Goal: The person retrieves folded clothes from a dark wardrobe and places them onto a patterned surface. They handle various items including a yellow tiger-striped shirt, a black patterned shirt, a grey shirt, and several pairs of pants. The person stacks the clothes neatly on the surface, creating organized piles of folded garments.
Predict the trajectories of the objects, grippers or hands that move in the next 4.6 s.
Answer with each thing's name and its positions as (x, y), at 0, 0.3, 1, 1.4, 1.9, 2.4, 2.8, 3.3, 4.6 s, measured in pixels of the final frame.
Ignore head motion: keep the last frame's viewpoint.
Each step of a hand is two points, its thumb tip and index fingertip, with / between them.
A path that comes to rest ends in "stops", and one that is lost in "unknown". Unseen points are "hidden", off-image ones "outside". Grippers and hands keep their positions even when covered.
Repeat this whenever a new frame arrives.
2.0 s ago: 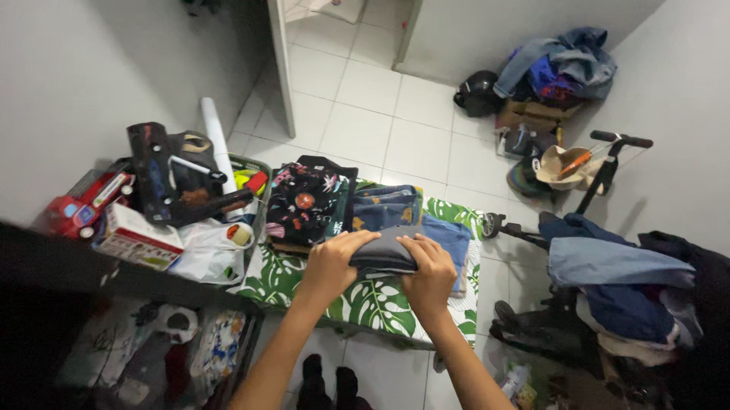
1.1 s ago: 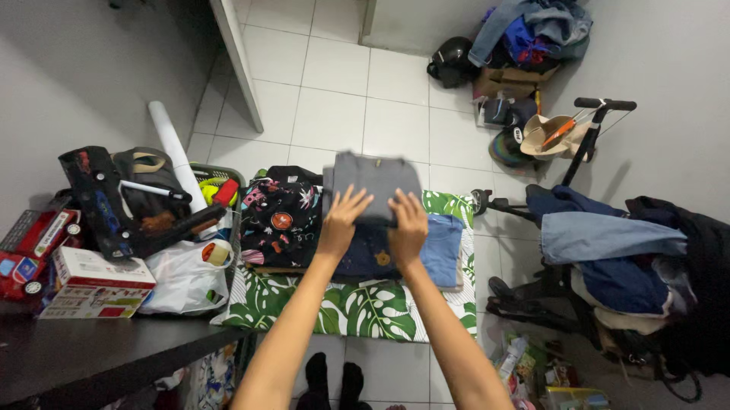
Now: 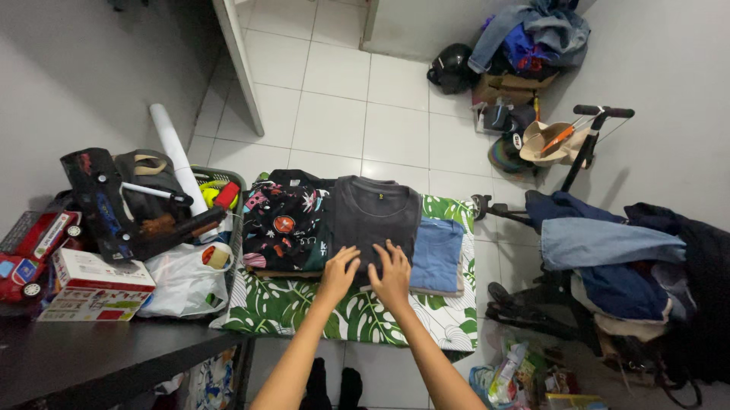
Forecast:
folded dark grey T-shirt stack: (376, 225) (374, 245) stops
left hand: (359, 262)/(357, 249) (336, 255)/(337, 239) (290, 306)/(306, 265) (178, 395)/(212, 313) outside outside unknown
right hand: (370, 266)/(377, 244) (402, 260)/(394, 245) (404, 282)/(387, 257) (353, 292)/(320, 266) (167, 386)/(118, 360) outside outside unknown

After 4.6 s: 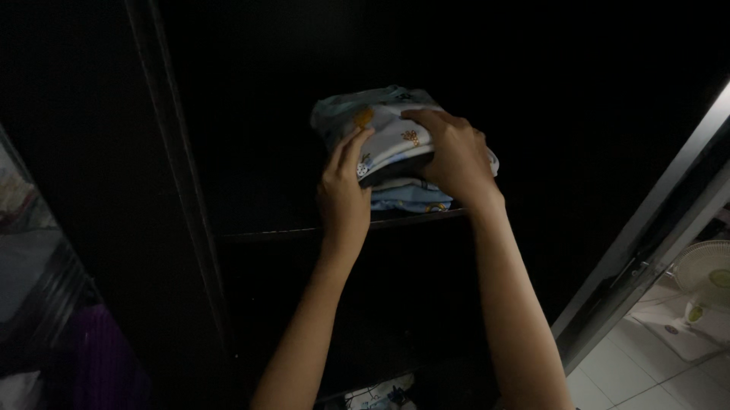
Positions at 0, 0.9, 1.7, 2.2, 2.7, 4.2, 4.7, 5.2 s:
folded giraffe-print clothes with light blue collar: (394, 131) (458, 175) (524, 396) outside outside (586, 382) outside outside
left hand: (373, 178)/(368, 129) (445, 203)/(434, 165) outside/(508, 376) outside outside (568, 378)/(579, 369) (521, 395)/(536, 398) outside/(546, 400)
right hand: (417, 160)/(407, 114) (467, 174)/(524, 155) (562, 394)/(606, 395) outside outside outside/(610, 398) outside outside

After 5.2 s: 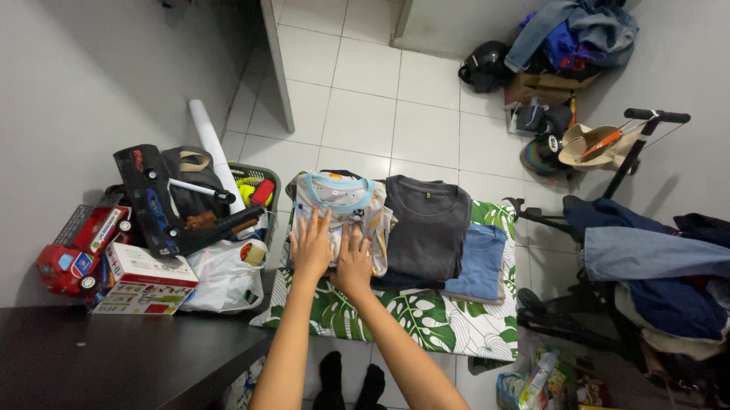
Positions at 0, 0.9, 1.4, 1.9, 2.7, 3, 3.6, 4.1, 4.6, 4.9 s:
folded giraffe-print clothes with light blue collar: (339, 216) (331, 262) stops
left hand: (331, 241)/(328, 209) (336, 280)/(320, 237) (247, 388)/(266, 315) outside outside unknown
right hand: (327, 276)/(349, 224) (407, 258)/(403, 230) (409, 295)/(383, 272) (341, 338)/(301, 353) outside unknown

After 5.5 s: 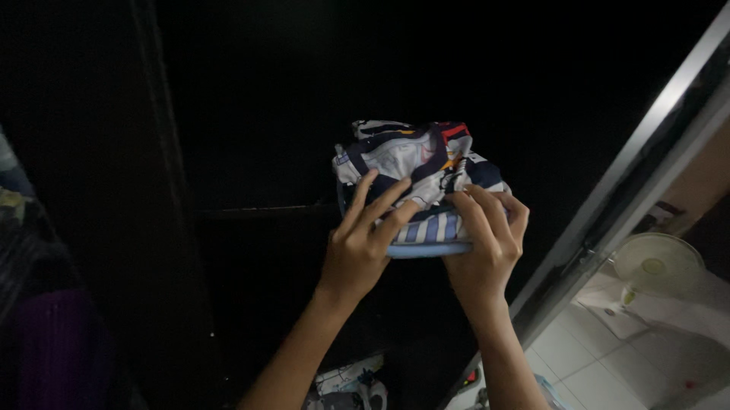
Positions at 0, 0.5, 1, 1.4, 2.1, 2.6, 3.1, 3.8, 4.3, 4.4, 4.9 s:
folded vehicle-print clothes stack with navy collar: (420, 189) (472, 229) (520, 322) outside outside outside outside outside outside outside outside
left hand: (399, 220)/(414, 200) (458, 260)/(471, 252) (504, 355)/(521, 341) outside outside outside outside outside outside outside/(540, 390) outside/(541, 399)
right hand: (439, 210)/(456, 195) (501, 255)/(520, 241) (540, 364)/(571, 342) outside outside outside outside outside outside outside outside

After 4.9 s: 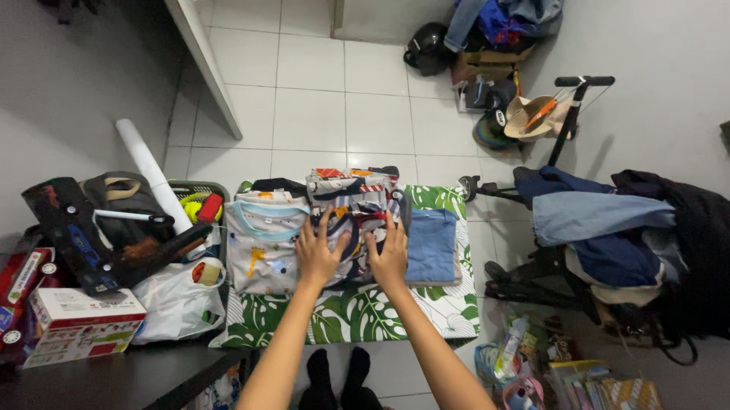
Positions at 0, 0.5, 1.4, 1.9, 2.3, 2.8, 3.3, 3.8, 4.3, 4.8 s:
left hand: (348, 235)/(328, 206) (346, 234)/(328, 205) (347, 230)/(328, 221) (359, 215)/(343, 192) (375, 251)/(367, 231) (399, 306)/(395, 281) (402, 317)/(389, 286) (397, 311)/(385, 281) (402, 301)/(395, 278) (413, 277)/(401, 261)
right hand: (367, 234)/(389, 212) (365, 248)/(390, 215) (392, 401)/(393, 399) (383, 384)/(384, 381) (384, 335)/(384, 335) (413, 300)/(420, 281) (405, 311)/(417, 282) (411, 305)/(421, 281) (419, 293)/(429, 277) (434, 263)/(454, 254)

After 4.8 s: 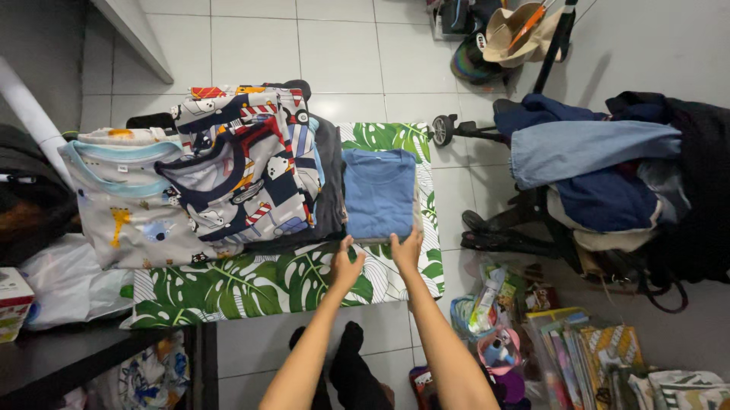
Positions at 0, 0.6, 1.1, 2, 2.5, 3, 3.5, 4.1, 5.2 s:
folded blue T-shirt: (379, 194) (377, 190) (378, 190) (402, 166) (403, 159) (384, 189) (379, 193) (390, 208) (353, 275)
folded beige pants: (381, 240) (377, 234) (364, 236) (384, 224) (364, 279) (351, 287) (349, 291) (347, 304) (102, 243)
left hand: (365, 251)/(350, 233) (359, 236)/(346, 232) (355, 230)/(345, 231) (368, 237)/(370, 228) (340, 299)/(348, 279) (325, 309)/(331, 290) (322, 309)/(330, 292) (320, 324)/(333, 301) (62, 297)/(50, 274)
right hand: (391, 232)/(416, 220) (402, 203)/(400, 200) (393, 213)/(391, 213) (411, 173)/(406, 161) (406, 175)/(403, 166) (385, 219)/(382, 214) (395, 220)/(415, 222) (409, 238)/(433, 245) (146, 239)/(153, 198)

